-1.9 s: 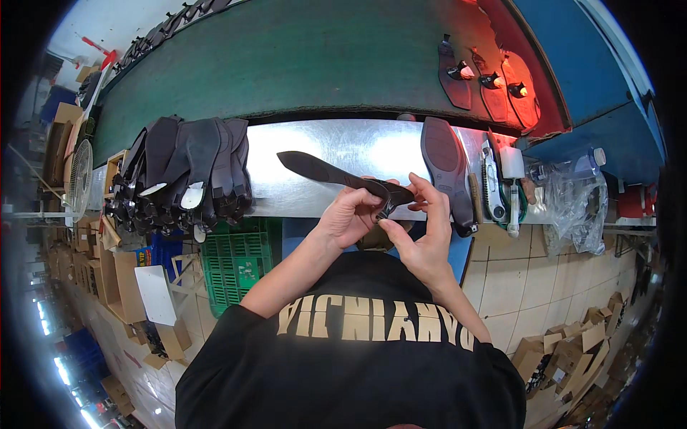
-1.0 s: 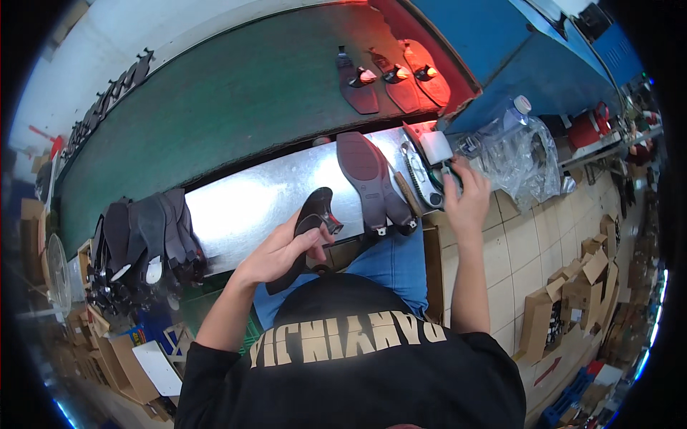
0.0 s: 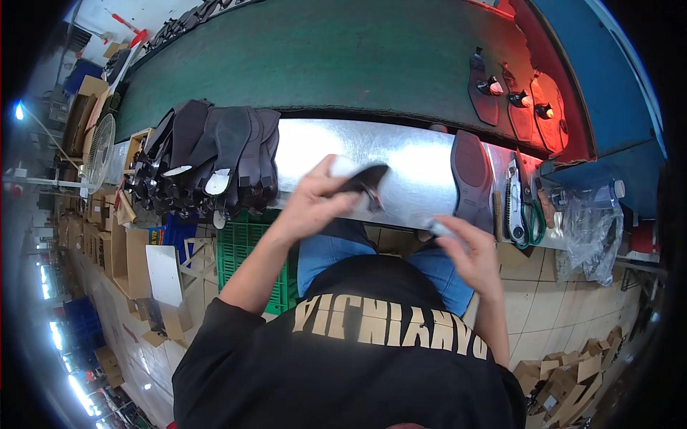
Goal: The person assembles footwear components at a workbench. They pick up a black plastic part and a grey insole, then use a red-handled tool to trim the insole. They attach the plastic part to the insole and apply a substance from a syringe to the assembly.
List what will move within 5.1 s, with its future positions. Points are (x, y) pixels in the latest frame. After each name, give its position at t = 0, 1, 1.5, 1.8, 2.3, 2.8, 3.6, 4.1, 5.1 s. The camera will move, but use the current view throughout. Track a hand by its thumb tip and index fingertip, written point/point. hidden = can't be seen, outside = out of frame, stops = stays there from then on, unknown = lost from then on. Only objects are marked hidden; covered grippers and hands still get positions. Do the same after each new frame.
black high-heeled shoe sole: (357, 184) (372, 201) (376, 198) (375, 196) (374, 194) (372, 191) (347, 212) stops
clear plastic syringe: (440, 230) (434, 239) (434, 238) (434, 238) (433, 239) (431, 240) (437, 240) (437, 239) (431, 239)
white foam block: (349, 168) (364, 180) (364, 177) (362, 176) (360, 174) (358, 170) (379, 208) (379, 207) (380, 202)
left hand: (351, 201)/(359, 188) (381, 210)/(383, 192) (378, 204)/(380, 185) (380, 204)/(382, 184) (376, 201)/(378, 181) (378, 199)/(379, 178) (352, 186)/(365, 194) (354, 185)/(365, 194) (354, 176)/(366, 183)
right hand: (446, 239)/(444, 215) (474, 239)/(431, 248) (481, 242)/(430, 246) (478, 244)/(428, 247) (475, 247)/(428, 248) (472, 248)/(429, 250) (498, 235)/(436, 252) (495, 235)/(439, 253) (477, 237)/(437, 266)

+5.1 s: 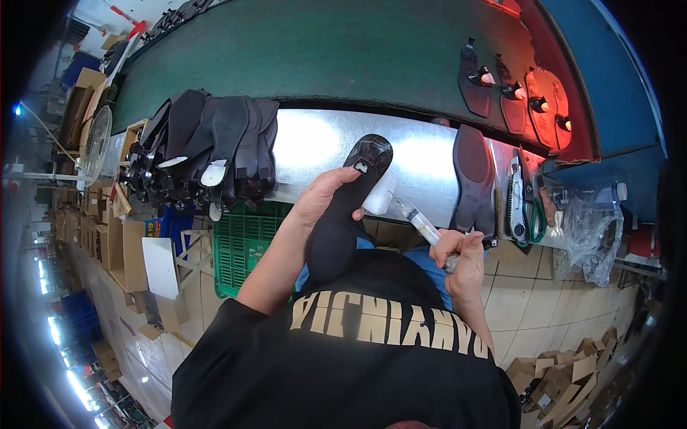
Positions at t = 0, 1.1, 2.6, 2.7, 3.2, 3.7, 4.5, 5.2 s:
black high-heeled shoe sole: (346, 201) (347, 215) (358, 214) (359, 215) (354, 209) (349, 208) (349, 194) (372, 187)
clear plastic syringe: (432, 235) (437, 231) (430, 201) (430, 202) (441, 211) (440, 222) (423, 222) (446, 229)
white foam block: (380, 196) (383, 203) (390, 196) (390, 196) (385, 200) (381, 201) (378, 182) (363, 164)
left hand: (353, 169)/(366, 176) (366, 172)/(380, 179) (381, 174)/(390, 183) (381, 172)/(390, 183) (369, 174)/(377, 185) (355, 181)/(368, 189) (356, 170)/(370, 168) (378, 194)/(378, 176)
right hand: (479, 234)/(438, 263) (481, 225)/(449, 258) (474, 179)/(453, 214) (470, 174)/(450, 211) (490, 202)/(462, 234) (499, 212)/(459, 248) (469, 219)/(424, 248) (502, 229)/(456, 256)

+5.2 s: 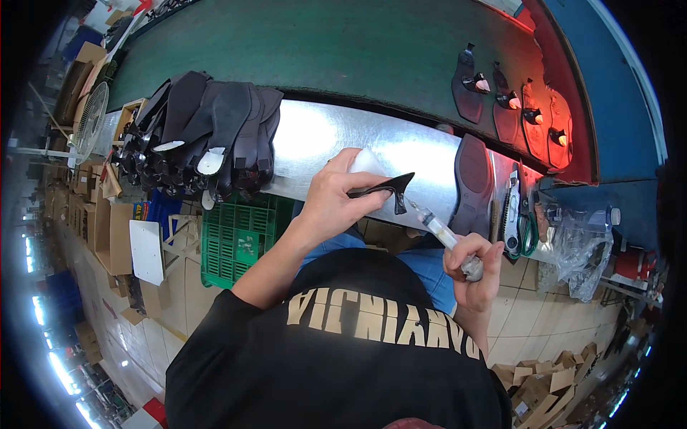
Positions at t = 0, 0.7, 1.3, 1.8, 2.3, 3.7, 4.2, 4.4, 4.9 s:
black high-heeled shoe sole: (376, 189) (380, 189) (378, 185) (378, 183) (377, 182) (351, 195) (350, 186) (363, 182) (385, 192)
clear plastic syringe: (447, 237) (444, 231) (438, 232) (436, 234) (434, 239) (450, 234) (544, 230) (538, 228) (537, 218)
white foam block: (368, 164) (370, 164) (367, 161) (365, 159) (364, 157) (407, 180) (540, 175) (538, 183) (538, 183)
left hand: (381, 197)/(383, 178) (384, 197)/(386, 179) (381, 194)/(384, 172) (381, 193)/(384, 171) (379, 190)/(381, 168) (362, 163)/(384, 158) (355, 161)/(376, 163) (372, 185)/(383, 173) (395, 196)/(406, 176)
right hand: (502, 242)/(454, 264) (501, 232)/(450, 255) (491, 248)/(438, 260) (484, 251)/(437, 264) (486, 253)/(435, 267) (461, 237)/(441, 224) (546, 241)/(547, 223) (544, 238)/(543, 225) (511, 224)/(519, 208)

